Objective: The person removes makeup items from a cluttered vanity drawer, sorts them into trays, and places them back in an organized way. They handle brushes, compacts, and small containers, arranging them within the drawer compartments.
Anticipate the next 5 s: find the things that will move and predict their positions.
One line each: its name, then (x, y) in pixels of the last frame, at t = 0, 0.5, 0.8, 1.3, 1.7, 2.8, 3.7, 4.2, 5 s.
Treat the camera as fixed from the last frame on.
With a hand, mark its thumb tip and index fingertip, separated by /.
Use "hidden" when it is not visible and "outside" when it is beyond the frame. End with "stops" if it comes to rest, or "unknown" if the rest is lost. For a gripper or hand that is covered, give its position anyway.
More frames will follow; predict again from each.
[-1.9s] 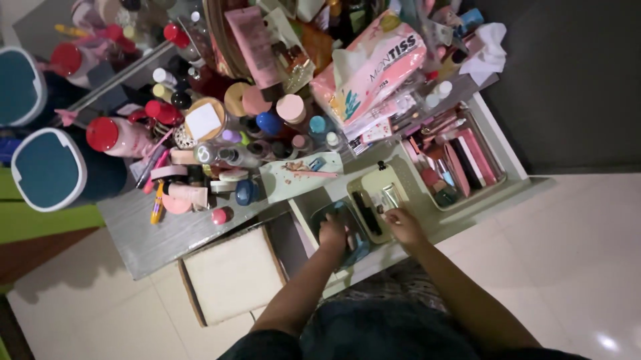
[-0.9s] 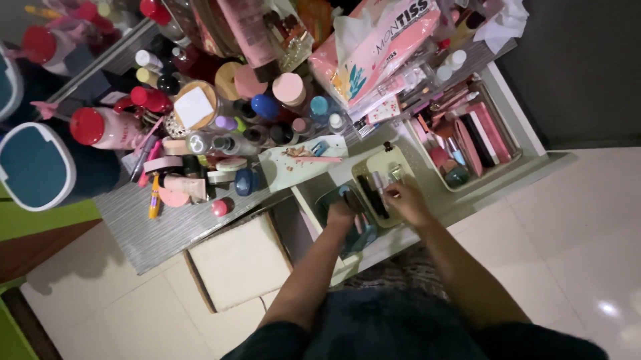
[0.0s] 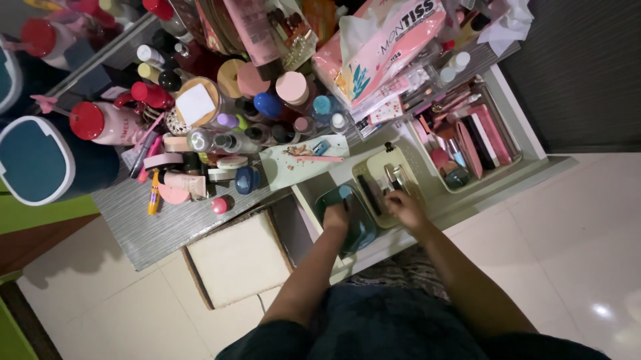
peach lip gloss tube: hidden hidden hidden hidden hidden hidden hidden (347, 195) (366, 207)
left hand: (347, 209)/(344, 216) (366, 230)/(374, 222) (338, 222)/(343, 215) (337, 220)/(336, 215) (340, 218)/(339, 219) (350, 212)/(348, 217) (346, 207)/(343, 204) (351, 199)/(346, 206) (356, 205)/(359, 205)
right hand: (385, 202)/(386, 197) (370, 208)/(370, 213) (380, 196)/(382, 189) (391, 195)/(392, 189) (381, 191)/(381, 185) (394, 202)/(397, 198) (390, 197)/(389, 194) (391, 197)/(389, 194) (369, 223)/(371, 212)

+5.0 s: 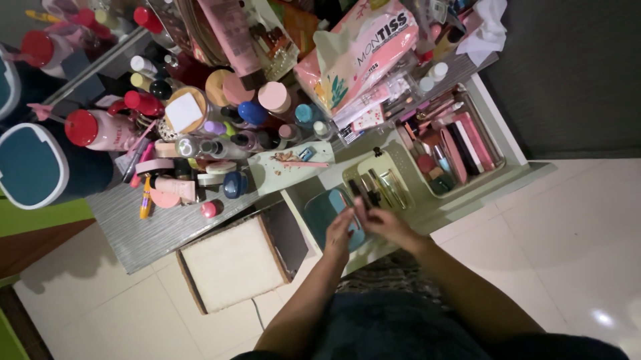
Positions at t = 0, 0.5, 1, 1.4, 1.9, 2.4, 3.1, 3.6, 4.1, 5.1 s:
yellow mascara tube: (146, 198) (146, 198) (146, 198) (146, 198) (146, 198) (160, 191) (392, 169) (393, 171) (368, 192) (368, 192)
slim pink makeup pencil: hidden hidden (348, 202) (385, 190) (393, 173) (390, 181) stops
peach lip gloss tube: (361, 211) (372, 192) (372, 192) (372, 192) (372, 192) (372, 192) hidden hidden hidden hidden
left hand: (350, 209)/(353, 208) (351, 213)/(347, 216) (353, 217)/(348, 221) (374, 214)/(368, 208) (152, 216)/(146, 203) (165, 201)/(168, 205) (394, 196)/(380, 184) (315, 217)/(304, 214) (185, 220)/(177, 216) (146, 157)/(146, 154)
right hand: (363, 226)/(365, 216) (383, 206)/(389, 205) (379, 208)/(377, 202) (386, 181)/(385, 182) (391, 197)/(391, 185) (417, 191)/(411, 185) (385, 175)/(389, 174) (395, 183)/(396, 172) (417, 221)/(411, 209) (391, 208)/(394, 199)

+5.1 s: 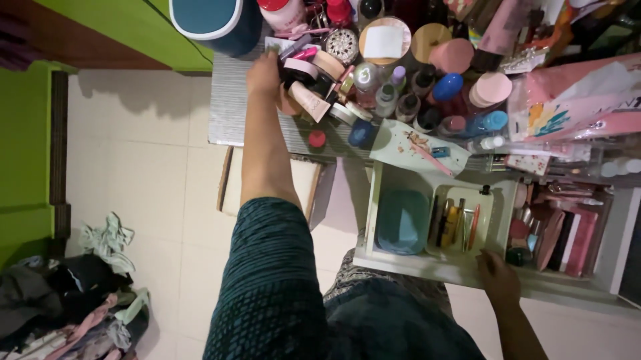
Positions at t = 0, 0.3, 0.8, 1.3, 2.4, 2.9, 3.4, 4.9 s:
hot pink mascara tube: (303, 54) (284, 57) (483, 234) (522, 248) (503, 259) stops
gray makeup pen: (293, 47) (284, 50) (451, 215) (448, 218) (465, 214) hidden hidden hidden
left hand: (274, 61)/(274, 57) (266, 69)/(266, 67) (447, 253)/(436, 247) (455, 249)/(444, 231) (467, 233)/(465, 220) (480, 223)/(470, 198) (496, 228)/(490, 213) (460, 216)/(460, 218)
right hand: (479, 260)/(484, 252) (482, 259)/(488, 251) (483, 238)/(487, 227) (500, 237)/(504, 235) (567, 286)/(566, 277) (593, 277)/(585, 266) (574, 279)/(568, 271) (582, 281)/(579, 274)

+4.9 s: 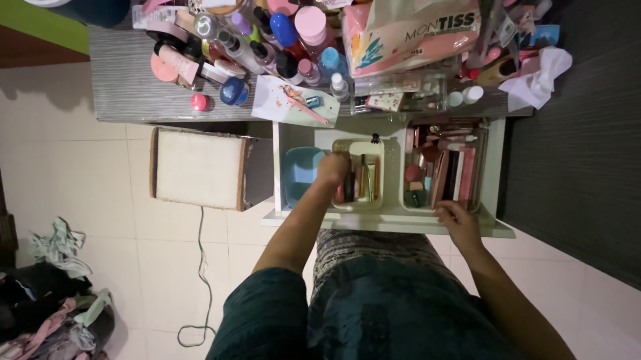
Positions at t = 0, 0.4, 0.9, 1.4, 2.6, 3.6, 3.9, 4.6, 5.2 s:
left hand: (342, 164)/(344, 166) (367, 168)/(370, 158) (371, 168)/(369, 163) (346, 156)/(345, 157) (354, 154)/(355, 154) (369, 157)/(371, 157) (356, 166)/(357, 159) (376, 161)/(373, 159) (356, 164)/(353, 164)

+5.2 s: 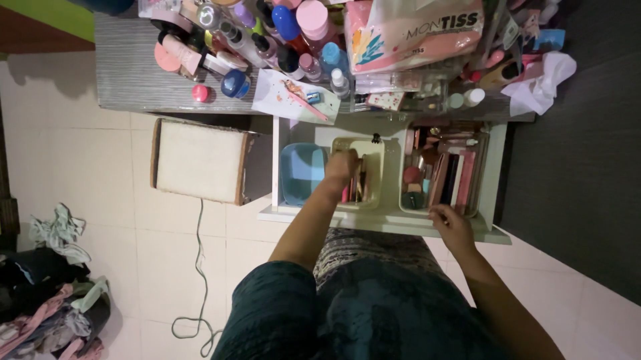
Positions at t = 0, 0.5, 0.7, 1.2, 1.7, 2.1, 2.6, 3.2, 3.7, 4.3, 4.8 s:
pale pink cream tube with black cap: (181, 53) (181, 53) (181, 53) (181, 53) (181, 53) (181, 53) (181, 53) (181, 53) (181, 53) (171, 61) (149, 84)
left hand: (356, 162)/(354, 162) (305, 159)/(304, 152) (287, 180)/(281, 168) (247, 233)/(249, 232) (266, 228)/(254, 212) (274, 227)/(263, 209) (283, 228)/(257, 207) (270, 222)/(261, 204) (194, 117)/(198, 123) (181, 72)/(183, 56) (154, 82)/(130, 73)
right hand: (431, 215)/(431, 209) (430, 214)/(429, 206) (395, 207)/(393, 198) (362, 186)/(364, 188) (349, 191)/(343, 191) (343, 193)/(345, 193) (338, 205)/(335, 196) (369, 205)/(362, 189) (406, 211)/(409, 200) (404, 206)/(411, 193) (406, 209)/(413, 198)

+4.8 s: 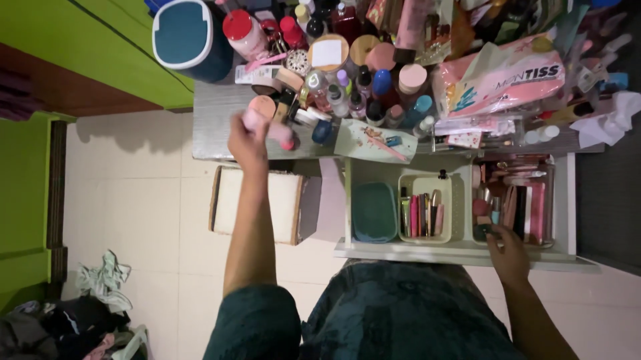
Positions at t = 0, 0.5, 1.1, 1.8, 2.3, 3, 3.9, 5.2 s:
pale pink cream tube with black cap: (266, 127) (374, 189) (394, 188) stops
round pink and black compact: (266, 86) (266, 86) (266, 86) (266, 86) (271, 84) (387, 182) (374, 193) (373, 189)
left hand: (270, 124)/(252, 117) (383, 195)/(382, 189) (395, 192)/(381, 190) (292, 148)/(285, 146) (270, 81)/(269, 78) (377, 194)/(376, 184) (379, 198)/(378, 195) (374, 187)/(380, 177)
right hand: (489, 239)/(494, 228) (488, 238)/(488, 228) (522, 238)/(517, 229) (538, 238)/(533, 233) (519, 238)/(515, 230) (468, 199)/(453, 191) (403, 245)/(398, 230) (406, 225)/(409, 220)

